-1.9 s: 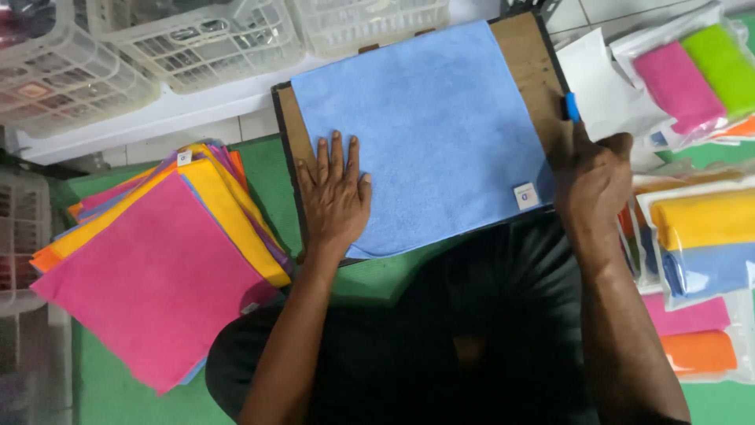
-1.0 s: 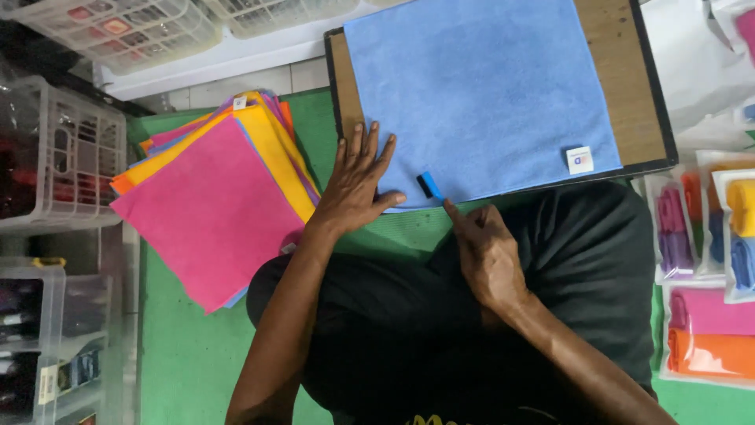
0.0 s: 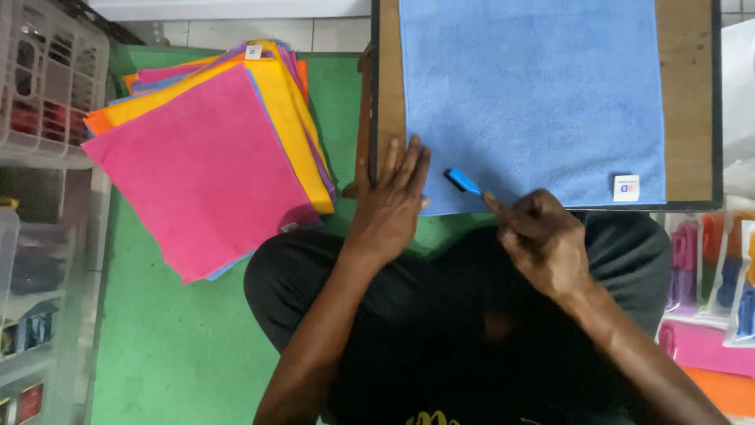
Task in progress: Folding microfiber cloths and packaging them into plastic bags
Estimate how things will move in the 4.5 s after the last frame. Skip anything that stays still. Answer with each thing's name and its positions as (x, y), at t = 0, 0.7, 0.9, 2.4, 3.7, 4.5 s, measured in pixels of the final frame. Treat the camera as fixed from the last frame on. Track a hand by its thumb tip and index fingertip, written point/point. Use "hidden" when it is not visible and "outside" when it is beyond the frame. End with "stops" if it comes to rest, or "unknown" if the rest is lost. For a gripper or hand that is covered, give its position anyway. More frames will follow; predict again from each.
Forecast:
light blue microfiber cloth: (533, 89) (533, 89) (533, 89) (538, 127) (522, 115) (531, 101)
blue brush with black bristles: (484, 195) outside hidden (720, 154) stops
left hand: (424, 198)/(423, 150) (398, 243)/(402, 199) (401, 235)/(404, 202) (403, 238)/(407, 228) (423, 41)/(429, 24) (510, 99)/(514, 62)
right hand: (500, 225)/(488, 199) outside outside (678, 273)/(670, 244) (659, 52)/(659, 30) (577, 128)/(611, 78)

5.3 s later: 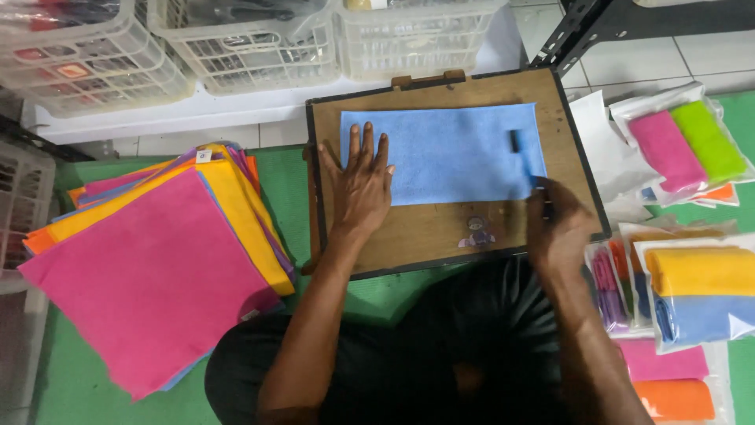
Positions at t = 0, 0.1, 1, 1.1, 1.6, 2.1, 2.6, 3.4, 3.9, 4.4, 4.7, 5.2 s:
light blue microfiber cloth: (442, 153) (442, 153) (442, 153) (442, 153) (442, 153) (422, 152) (408, 164) (436, 173) (415, 166) (419, 170) stops
blue brush with black bristles: (532, 181) (468, 178) (599, 148) (604, 148) (598, 144) stops
left hand: (392, 165)/(384, 137) (391, 163)/(383, 134) (402, 165)/(395, 132) (410, 168)/(417, 135) (471, 187)/(491, 172) (534, 127)/(511, 134) (504, 137)/(487, 125) (498, 99)/(499, 81) (465, 103)/(477, 67) (469, 102)/(497, 84) (479, 98)/(502, 88) (477, 106)/(458, 111)
right hand: (537, 193)/(532, 181) (471, 207)/(468, 181) (601, 156)/(599, 157) (604, 159)/(610, 140) (597, 167)/(601, 153) (537, 176)/(553, 164) (518, 191)/(548, 139) (522, 193)/(540, 154) (496, 189)/(497, 159) (493, 182)/(489, 151) (463, 204)/(491, 146) (474, 185)/(518, 168)

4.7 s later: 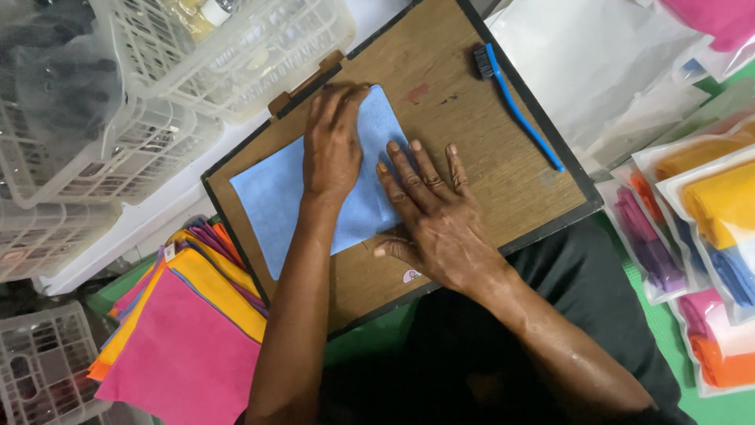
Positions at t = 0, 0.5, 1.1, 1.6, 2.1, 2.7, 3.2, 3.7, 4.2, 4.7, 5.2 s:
light blue microfiber cloth: (352, 192) (359, 196) (334, 191) (327, 190) (329, 200) (294, 202) (274, 226) (260, 229) (283, 212) stops
left hand: (355, 107)/(372, 87) (357, 117)/(346, 126) (344, 136)/(328, 123) (331, 126)/(307, 105) (336, 146)/(319, 112) (284, 239)/(261, 232) (286, 220)/(280, 206) (272, 221)/(246, 190) (305, 207)/(308, 172) (311, 215)/(305, 173) (315, 208)/(305, 172)
right hand: (371, 251)/(380, 169) (386, 215)/(429, 177) (375, 220)/(384, 173) (372, 224)/(342, 183) (357, 258)/(348, 197) (317, 226)/(313, 165) (287, 284)/(251, 243) (317, 240)/(318, 232) (320, 238)/(322, 225) (318, 206)/(308, 176) (336, 185)/(319, 164)

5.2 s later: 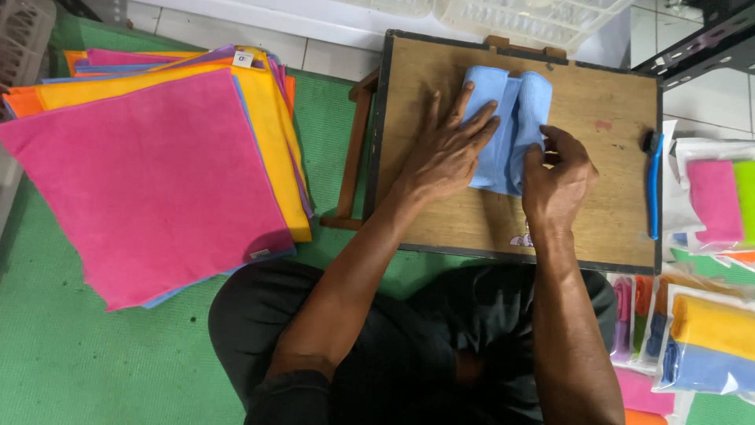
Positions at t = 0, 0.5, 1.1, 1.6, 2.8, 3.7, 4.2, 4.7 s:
light blue microfiber cloth: (507, 132) (505, 134) (502, 136) (511, 169) (513, 183) (520, 178) stops
left hand: (470, 154)/(494, 121) (468, 159)/(492, 118) (437, 141)/(477, 116) (452, 192)/(463, 167) (479, 180)/(490, 174) (466, 213)/(466, 184) (491, 156)/(469, 159) (493, 162)/(502, 126)
right hand: (537, 149)/(541, 125) (536, 151)/(545, 118) (435, 190)/(480, 151) (548, 222)/(535, 194) (524, 243)/(516, 208) (548, 211)/(545, 192) (553, 186)/(557, 184) (543, 184)/(552, 175)

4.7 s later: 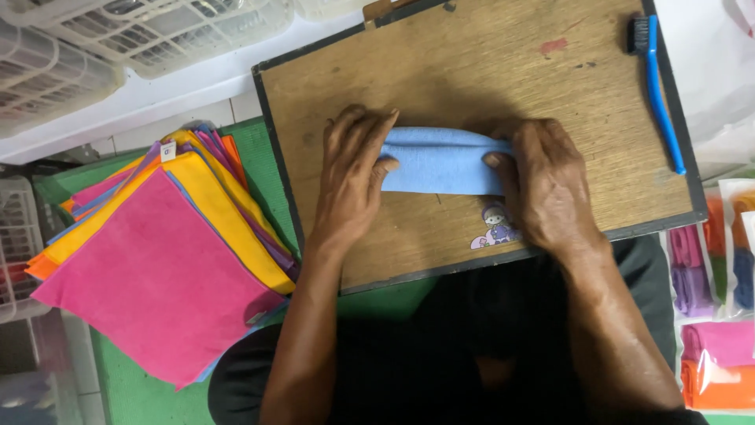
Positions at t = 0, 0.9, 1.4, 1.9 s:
light blue microfiber cloth: (444, 162) (446, 172) (442, 181) (616, 106)
left hand: (400, 160)/(394, 111) (426, 167)/(421, 126) (388, 178)/(376, 135) (459, 92)/(445, 58)
right hand: (487, 154)/(494, 137) (446, 238)/(450, 195) (453, 220)/(439, 156) (609, 122)/(676, 70)

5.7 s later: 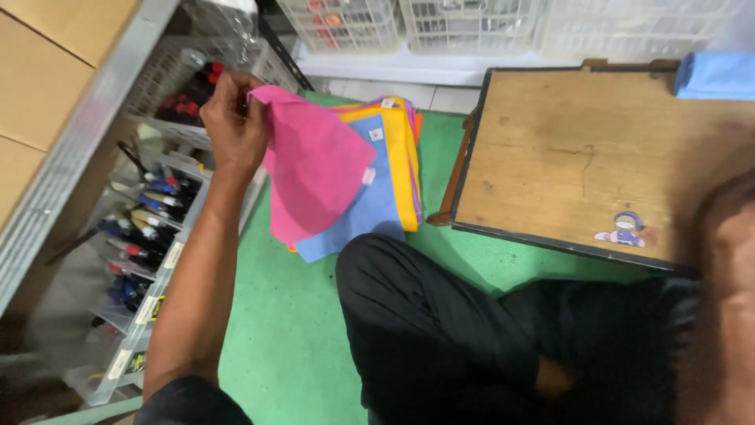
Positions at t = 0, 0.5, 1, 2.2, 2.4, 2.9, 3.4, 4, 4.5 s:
pink microfiber cloth: (314, 163) hidden hidden (610, 144) (500, 148) (542, 165) (542, 229) (609, 236) (610, 163)
left hand: (260, 100)/(262, 91) (514, 215)/(527, 199) (747, 182)/outside (458, 71)/(443, 70) (451, 93)/(448, 88) (504, 126)/(505, 88) (533, 231)/(581, 223) (481, 183)/(470, 179) (512, 136)/(502, 132)

